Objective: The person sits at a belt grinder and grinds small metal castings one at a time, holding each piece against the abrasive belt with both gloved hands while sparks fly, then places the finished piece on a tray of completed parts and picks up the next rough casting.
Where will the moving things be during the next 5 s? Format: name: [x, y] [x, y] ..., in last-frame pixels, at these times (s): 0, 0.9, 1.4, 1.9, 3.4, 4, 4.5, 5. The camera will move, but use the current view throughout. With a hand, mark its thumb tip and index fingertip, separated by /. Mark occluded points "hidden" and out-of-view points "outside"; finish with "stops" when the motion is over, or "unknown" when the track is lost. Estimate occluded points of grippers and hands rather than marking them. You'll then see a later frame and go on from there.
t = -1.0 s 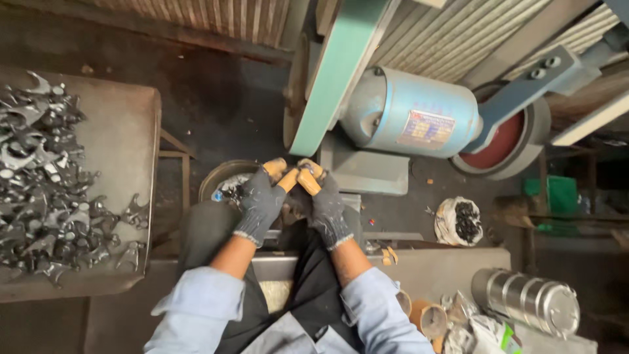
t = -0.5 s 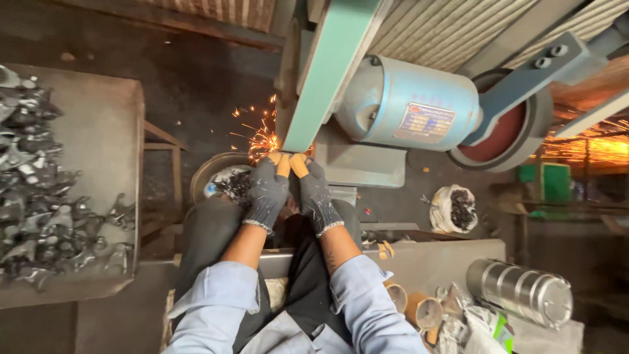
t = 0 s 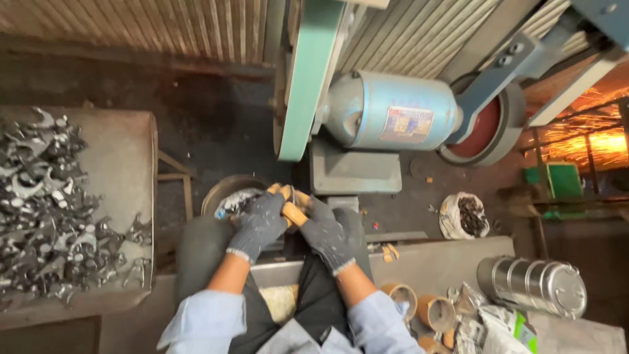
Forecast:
small forked metal casting: [291, 200] [292, 196] [287, 172] [290, 190] hidden hidden hidden hidden
small forked metal casting: [137, 231] [137, 231] [137, 231] [137, 231] [131, 242] [287, 205] [286, 169] [302, 165]
left hand: [286, 213]/[287, 187] [299, 220]/[292, 188] [283, 169]/[298, 172] [303, 213]/[309, 198] [141, 222]/[127, 207] [281, 207]/[276, 212] [280, 182]/[282, 173] [302, 175]/[303, 166]
right hand: [292, 204]/[292, 193] [288, 212]/[286, 196] [281, 183]/[280, 170] [289, 189]/[280, 189] [259, 231]/[260, 216] [293, 212]/[281, 201] [293, 178]/[290, 178] [310, 166]/[304, 162]

